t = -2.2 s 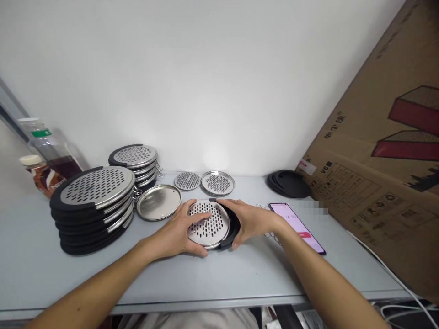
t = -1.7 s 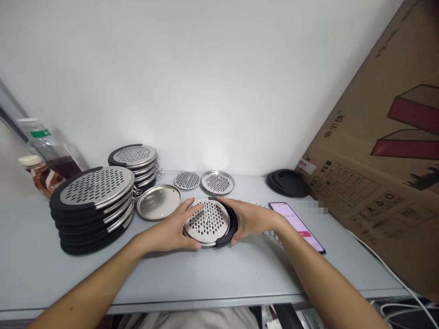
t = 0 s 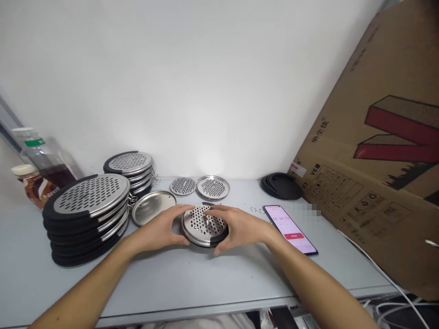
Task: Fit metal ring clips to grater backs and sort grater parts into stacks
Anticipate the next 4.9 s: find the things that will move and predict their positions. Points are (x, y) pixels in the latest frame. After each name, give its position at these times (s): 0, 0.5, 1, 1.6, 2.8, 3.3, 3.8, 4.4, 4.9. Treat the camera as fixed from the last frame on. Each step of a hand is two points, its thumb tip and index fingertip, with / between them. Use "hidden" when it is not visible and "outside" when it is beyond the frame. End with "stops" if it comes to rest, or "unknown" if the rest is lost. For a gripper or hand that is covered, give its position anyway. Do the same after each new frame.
perforated round steel grater plate: (204, 224) (210, 213) hidden hidden hidden hidden hidden hidden hidden
round black plastic grater back: (218, 238) (206, 225) (208, 237) (205, 242) (210, 245) (202, 245) stops
left hand: (190, 242)/(196, 208) (192, 213)/(189, 203) (196, 220)/(194, 205) (197, 218)/(196, 213) (214, 238)/(220, 234) (267, 233)/(259, 233) (255, 230)/(254, 229) (196, 233)/(202, 230) (193, 235)/(199, 234)
right hand: (219, 257)/(203, 213) (230, 253)/(204, 209) (218, 218)/(225, 229) (252, 206)/(252, 204) (229, 217)/(222, 218) (241, 198)/(235, 197) (251, 220)/(245, 220) (218, 233)/(208, 228) (213, 234)/(207, 235)

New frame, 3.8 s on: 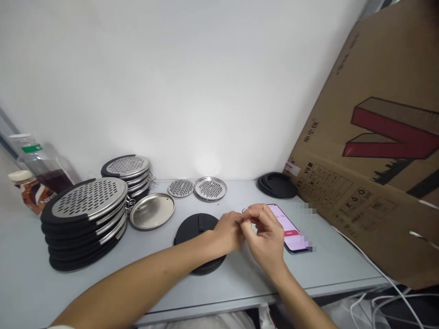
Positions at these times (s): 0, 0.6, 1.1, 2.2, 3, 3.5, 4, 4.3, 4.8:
small open metal ring clip: (244, 211) hidden hidden hidden (238, 230) stops
left hand: (251, 228)/(251, 227) (194, 233)/(200, 230) (191, 235)/(197, 234) (189, 234)/(197, 235) (195, 249)/(202, 237) (193, 244)/(200, 236) (193, 245)/(201, 236) (197, 255)/(203, 239) (196, 282)/(205, 243)
right hand: (246, 218)/(241, 218) (216, 232)/(205, 228) (211, 234)/(205, 235) (241, 223)/(237, 227) (264, 233)/(261, 239) (266, 230)/(257, 231) (265, 231)/(256, 232) (271, 228)/(263, 228) (270, 234)/(263, 236)

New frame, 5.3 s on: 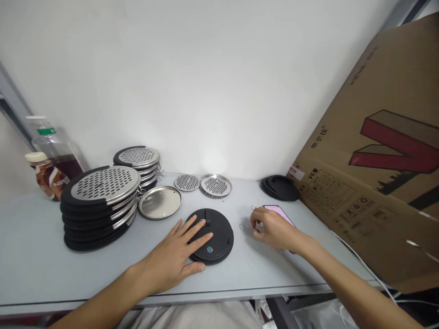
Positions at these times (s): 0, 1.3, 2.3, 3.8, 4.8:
small metal snap hook: (257, 229) (210, 229) (213, 234) (213, 232) (211, 219)
left hand: (203, 266)/(214, 235) (202, 227)/(205, 224) (207, 244)/(210, 244) (209, 246)/(218, 241) (212, 220)/(213, 222)
right hand: (260, 229)/(256, 230) (218, 233)/(208, 228) (221, 234)/(214, 238) (221, 234)/(214, 233) (217, 223)/(211, 218)

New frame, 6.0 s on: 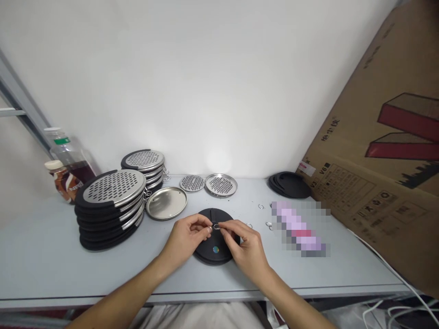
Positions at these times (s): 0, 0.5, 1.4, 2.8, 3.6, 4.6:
left hand: (213, 228)/(213, 227) (214, 228)/(214, 226) (213, 228)/(217, 228) (208, 233)/(218, 235) (211, 227)/(217, 223) (216, 228)/(217, 225)
right hand: (225, 231)/(217, 227) (224, 230)/(219, 229) (221, 232)/(219, 232) (220, 237)/(218, 249) (221, 234)/(218, 232) (222, 237)/(211, 228)

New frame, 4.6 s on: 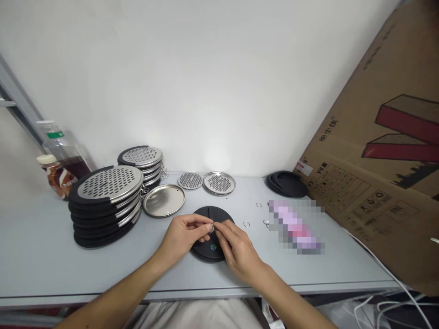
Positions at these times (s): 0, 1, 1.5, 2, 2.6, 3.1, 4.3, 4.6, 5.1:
left hand: (214, 226)/(215, 223) (207, 227)/(214, 224) (206, 231)/(220, 228) (213, 231)/(222, 227) (213, 232)/(221, 225) (212, 232)/(223, 222) (211, 234)/(224, 222) (212, 234)/(224, 221) (211, 229)/(218, 211)
right hand: (220, 234)/(209, 225) (220, 232)/(212, 239) (219, 232)/(218, 247) (221, 227)/(217, 239) (221, 230)/(215, 237) (221, 230)/(216, 239) (221, 230)/(222, 246) (222, 230)/(223, 247) (221, 228)/(217, 239)

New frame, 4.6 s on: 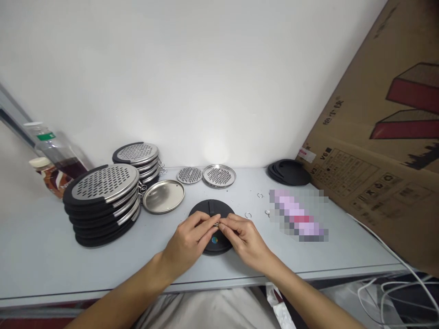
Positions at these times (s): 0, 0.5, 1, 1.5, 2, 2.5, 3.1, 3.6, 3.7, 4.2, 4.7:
round black plastic grater back: (214, 228) (214, 228) (214, 228) (214, 228) (214, 228) (214, 228) (214, 228) (214, 228) (214, 228) (212, 228) (211, 255)
small metal snap hook: (217, 223) (216, 218) (214, 222) (213, 227) (213, 226) (215, 223) (219, 228) (211, 197) (210, 201) (210, 208) (212, 216)
left hand: (211, 228)/(223, 215) (210, 223)/(216, 205) (211, 230)/(222, 215) (219, 235)/(221, 222) (217, 233)/(217, 223) (215, 229)/(215, 215) (215, 229)/(218, 228) (205, 198)/(209, 199) (203, 199)/(208, 201) (207, 213)/(213, 209) (204, 217)/(209, 219)
right hand: (221, 224)/(223, 240) (220, 222)/(217, 233) (219, 225)/(214, 234) (219, 226)/(218, 234) (219, 227)/(219, 234) (224, 223)/(220, 229) (216, 237)/(215, 216) (214, 199)/(211, 196) (213, 201)/(212, 200) (217, 210)/(214, 210) (220, 221)/(213, 219)

